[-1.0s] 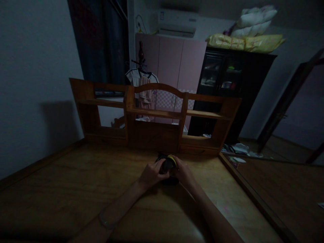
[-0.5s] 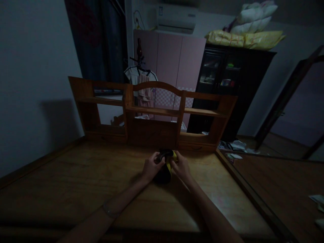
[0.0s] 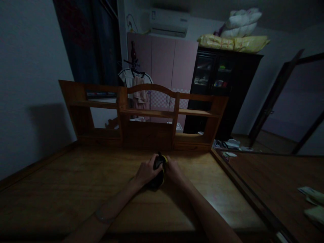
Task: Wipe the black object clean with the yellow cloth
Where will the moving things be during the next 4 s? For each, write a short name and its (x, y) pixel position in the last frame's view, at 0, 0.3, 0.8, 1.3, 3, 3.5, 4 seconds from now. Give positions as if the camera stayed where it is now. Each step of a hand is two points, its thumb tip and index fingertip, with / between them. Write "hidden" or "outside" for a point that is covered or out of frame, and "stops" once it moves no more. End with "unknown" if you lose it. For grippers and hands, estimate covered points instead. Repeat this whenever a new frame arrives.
yellow cloth with dark backing: (159, 173) (163, 171) (165, 167) (163, 166) (166, 159) stops
left hand: (162, 164)/(160, 157) (163, 163)/(162, 156) (163, 166)/(163, 158) (163, 172)/(164, 160) (158, 151)/(163, 154) (160, 153)/(163, 153) (163, 154)/(165, 155)
right hand: (165, 164)/(163, 160) (169, 163)/(166, 158) (169, 160)/(167, 154) (169, 163)/(164, 156) (168, 159)/(165, 150) (170, 158)/(167, 149) (167, 161)/(165, 154)

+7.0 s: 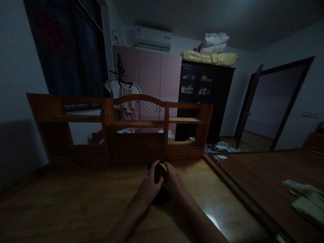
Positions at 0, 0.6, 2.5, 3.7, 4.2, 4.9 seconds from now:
yellow cloth with dark backing: (163, 185) (160, 188) hidden (159, 190) stops
left hand: (161, 176)/(159, 161) (159, 171)/(157, 163) (159, 172)/(160, 168) stops

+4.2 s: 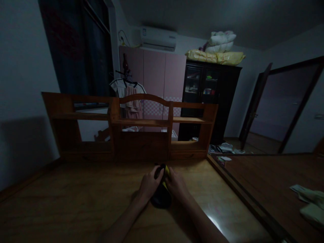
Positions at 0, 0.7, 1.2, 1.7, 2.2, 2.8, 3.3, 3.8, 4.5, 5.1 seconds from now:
black computer mouse: (158, 173) (159, 173) (158, 173) (159, 173) (158, 172) (161, 174) (164, 175) (161, 174) (164, 176) (165, 177)
left hand: (163, 170)/(162, 167) (163, 170)/(162, 167) (162, 170)/(161, 167) (162, 170)/(162, 167) (162, 170)/(163, 167) (165, 173)/(164, 167) (168, 176)/(165, 167) (166, 174)/(164, 167) (168, 177)/(165, 169) (169, 178)/(166, 169)

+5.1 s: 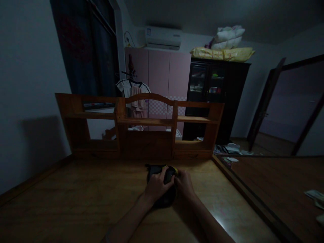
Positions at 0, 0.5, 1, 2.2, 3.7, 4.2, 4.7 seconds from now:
black computer mouse: (169, 175) (158, 168) (158, 174) (161, 172) (166, 173) (161, 171) (169, 173)
yellow cloth with dark backing: (167, 192) (162, 183) (163, 185) (164, 187) (166, 192) stops
left hand: (173, 177)/(170, 168) (162, 165)/(161, 164) (156, 162)/(159, 163) (156, 163)/(161, 163) (169, 172)/(166, 167) (166, 168)/(163, 164) (172, 175)/(169, 164)
right hand: (175, 177)/(170, 176) (169, 172)/(166, 169) (170, 171)/(167, 169) (171, 174)/(169, 170) (170, 175)/(168, 170) (169, 174)/(168, 171) (171, 174)/(170, 168)

